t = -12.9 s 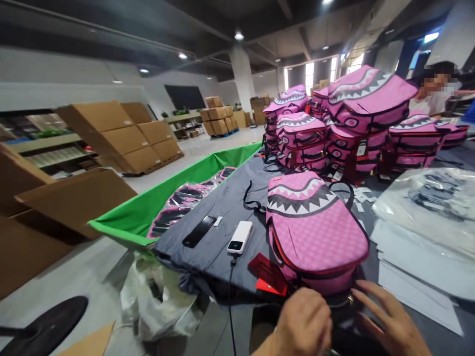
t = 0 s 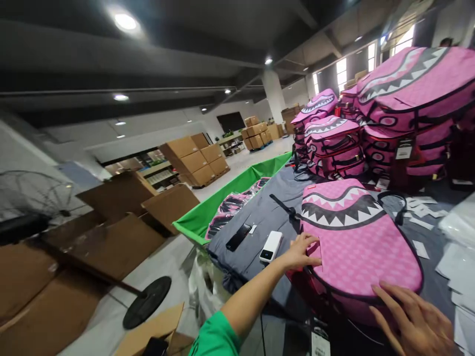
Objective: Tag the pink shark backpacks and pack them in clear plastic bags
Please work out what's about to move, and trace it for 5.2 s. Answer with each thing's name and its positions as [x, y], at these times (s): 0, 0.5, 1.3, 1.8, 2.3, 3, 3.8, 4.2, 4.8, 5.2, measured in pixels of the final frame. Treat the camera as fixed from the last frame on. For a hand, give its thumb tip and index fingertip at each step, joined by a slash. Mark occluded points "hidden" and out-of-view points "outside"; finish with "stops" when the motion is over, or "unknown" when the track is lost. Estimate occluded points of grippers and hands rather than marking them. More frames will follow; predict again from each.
pink shark backpack: [356, 245] [357, 247] [345, 244] [349, 246] [346, 248] [343, 250] stops
white wrapping paper sheet: hidden hidden hidden hidden hidden outside outside outside outside [394, 351]
left hand: [321, 265]/[321, 244] [317, 265]/[312, 268] [413, 317]/[410, 317] [430, 336]/[424, 327] [373, 338]/[374, 336] outside outside [330, 309]/[332, 322] outside/[382, 349] [375, 352]/[389, 353]
right hand: [379, 306]/[379, 280] [373, 289]/[368, 280] [423, 317]/[413, 307] unknown

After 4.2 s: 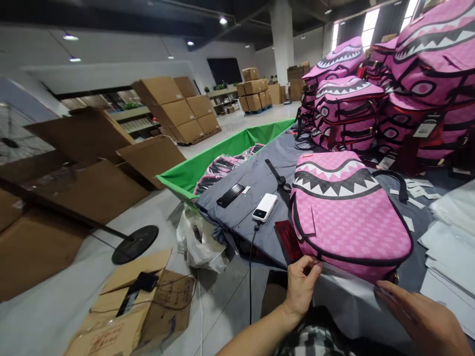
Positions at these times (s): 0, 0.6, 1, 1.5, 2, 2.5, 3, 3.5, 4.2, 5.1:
pink shark backpack: [347, 216] [347, 216] [343, 217] [346, 220] [346, 218] [348, 212] [360, 206] [355, 213] [341, 215] [341, 215]
white wrapping paper sheet: [349, 302] [374, 309] [376, 297] [370, 301] [369, 303] [357, 294] [391, 239] [368, 248] [348, 287] [353, 294]
left hand: [323, 262]/[320, 272] [372, 305]/[361, 294] [359, 296]/[374, 298] [363, 299]/[368, 295] [353, 295]/[354, 289] [341, 282]/[337, 274] [341, 207]/[337, 219] [329, 229]/[326, 243] [334, 300]/[328, 273] [332, 288]/[325, 289]

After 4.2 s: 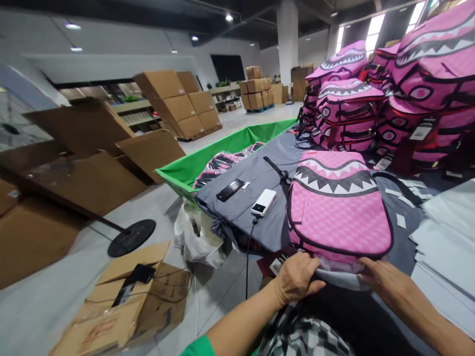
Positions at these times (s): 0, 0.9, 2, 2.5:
white wrapping paper sheet: [341, 276] [346, 283] [356, 283] [359, 283]
left hand: [328, 287]/[323, 263] [326, 276]/[320, 278] unknown
right hand: [362, 275]/[355, 263] [368, 270]/[371, 282] [380, 279]/[380, 279] [384, 269]/[376, 271]

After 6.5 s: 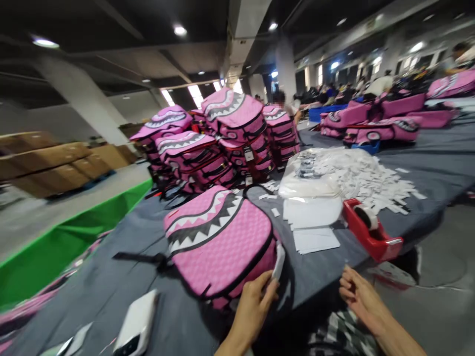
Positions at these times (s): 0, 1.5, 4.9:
pink shark backpack: [221, 242] [235, 238] [214, 268]
white wrapping paper sheet: [278, 263] [280, 259] outside
left hand: [281, 280]/[282, 278] [281, 276]/[282, 267] unknown
right hand: [352, 264]/[354, 278] [282, 283]/[288, 291] [280, 231]/[290, 231]

